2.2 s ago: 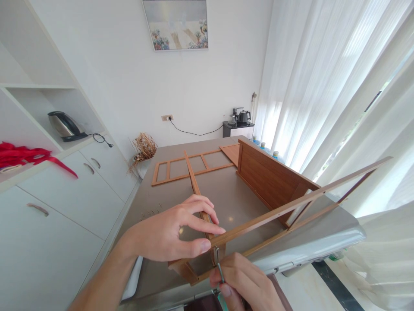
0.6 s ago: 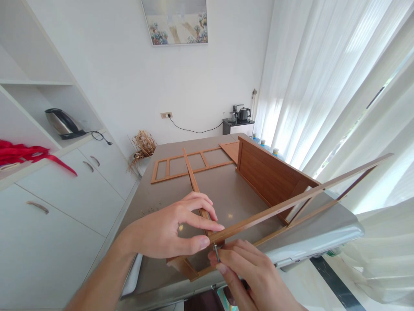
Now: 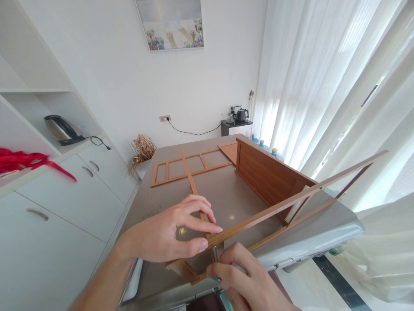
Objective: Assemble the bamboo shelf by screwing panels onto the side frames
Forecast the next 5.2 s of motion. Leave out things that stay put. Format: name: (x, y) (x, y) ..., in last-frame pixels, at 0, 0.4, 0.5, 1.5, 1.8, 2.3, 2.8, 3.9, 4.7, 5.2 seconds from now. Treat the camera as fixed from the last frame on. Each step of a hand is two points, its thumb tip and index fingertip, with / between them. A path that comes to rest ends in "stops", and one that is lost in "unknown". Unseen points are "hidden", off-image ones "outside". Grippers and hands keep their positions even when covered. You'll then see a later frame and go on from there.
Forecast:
small metal hex key: (214, 266) (217, 255) (217, 254) (216, 254) (216, 255) (216, 255) (216, 257) (217, 255) (215, 256) (217, 269)
right hand: (225, 273)/(208, 274) (247, 259)/(222, 257) (251, 257)/(223, 255) (231, 261)/(217, 253) (235, 260)/(219, 255) (237, 256)/(218, 255) (212, 268)/(202, 271) (232, 254)/(227, 266) (218, 265)/(211, 266) (226, 272)/(216, 278)

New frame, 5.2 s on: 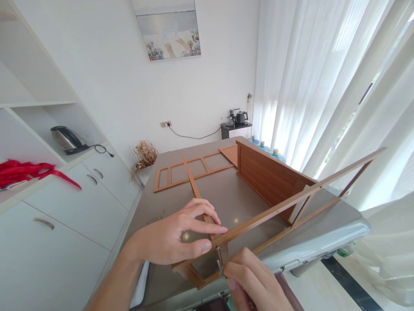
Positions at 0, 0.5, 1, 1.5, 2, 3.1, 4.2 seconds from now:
small metal hex key: (221, 270) (221, 257) (220, 257) (221, 258) (222, 264) (221, 257) (220, 256)
right hand: (231, 273)/(221, 279) (244, 258)/(225, 260) (241, 255)/(228, 263) (219, 267)/(215, 271) (239, 268)/(226, 272) (245, 259)/(224, 261) (240, 262)/(227, 263)

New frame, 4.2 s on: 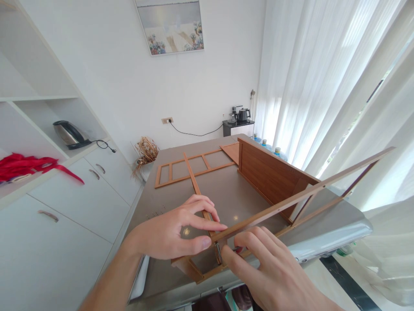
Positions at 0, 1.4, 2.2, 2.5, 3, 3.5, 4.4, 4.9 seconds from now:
small metal hex key: (220, 253) (220, 254) (221, 253) (220, 253) (218, 272) (221, 252) (221, 252) (214, 267)
right hand: (240, 260)/(227, 260) (242, 254)/(221, 254) (238, 254)/(223, 253) (226, 260)/(218, 268) (230, 271)/(216, 275) (243, 257)/(221, 253) (229, 257)/(222, 263) (218, 275)/(211, 276)

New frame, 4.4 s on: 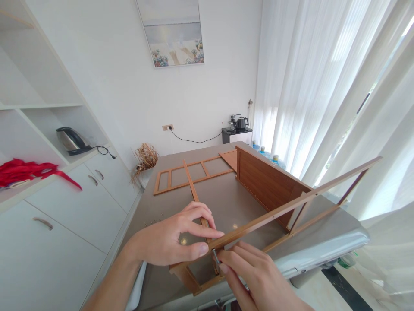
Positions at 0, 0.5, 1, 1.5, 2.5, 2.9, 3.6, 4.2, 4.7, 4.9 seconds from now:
small metal hex key: (217, 259) (211, 275) (217, 258) (216, 258) (215, 266) (218, 260) stops
right hand: (226, 264)/(219, 271) (215, 283)/(207, 284) (233, 262)/(219, 260) (235, 262)/(218, 262) (220, 274)/(214, 282) (233, 262)/(223, 271) (231, 262)/(222, 270) (233, 261)/(222, 262) (234, 262)/(221, 258) (236, 262)/(222, 257)

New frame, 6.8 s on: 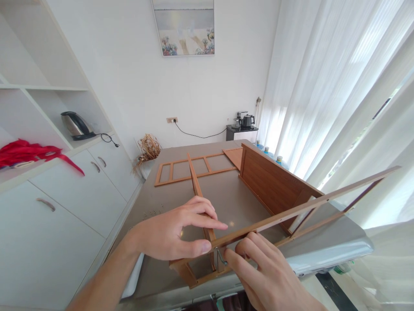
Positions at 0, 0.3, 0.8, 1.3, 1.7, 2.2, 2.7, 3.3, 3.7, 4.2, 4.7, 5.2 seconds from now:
left hand: (211, 250)/(229, 233) (208, 249)/(216, 231) (209, 249)/(214, 230) (208, 250)/(212, 231) (208, 250)/(212, 232) (208, 246)/(214, 231) (206, 240)/(217, 241) (212, 244)/(220, 244) (211, 244)/(220, 246) (208, 242)/(221, 245) (211, 242)/(221, 244) (210, 240)/(221, 242)
right hand: (242, 260)/(223, 256) (238, 261)/(222, 258) (237, 261)/(221, 257) (237, 259)/(223, 257) (235, 260)/(227, 264) (232, 261)/(225, 269) (234, 261)/(222, 267) (236, 263)/(220, 263) (239, 261)/(220, 257) (238, 260)/(223, 262) stops

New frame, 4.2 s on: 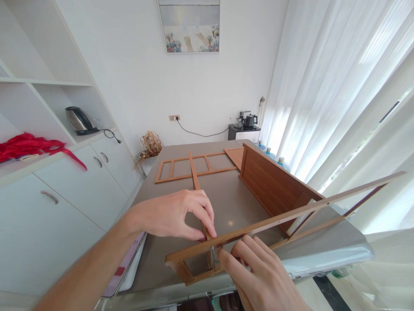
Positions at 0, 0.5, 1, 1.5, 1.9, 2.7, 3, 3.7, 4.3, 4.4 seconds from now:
small metal hex key: (215, 257) (215, 257) (215, 255) (215, 255) (215, 254) (215, 256) (226, 254) (216, 254) stops
left hand: (205, 240)/(217, 244) (207, 240)/(218, 243) (207, 238)/(218, 240) (206, 238)/(217, 240) (207, 236)/(216, 238) (202, 260)/(219, 230) (207, 247)/(213, 228) (205, 251)/(215, 236) stops
right hand: (234, 259)/(219, 260) (231, 262)/(217, 260) (233, 261)/(218, 259) (227, 261)/(217, 264) (225, 258)/(217, 265) (224, 261)/(214, 263) (236, 262)/(225, 265) (228, 258)/(216, 257) (231, 258)/(216, 256) (232, 258)/(217, 256)

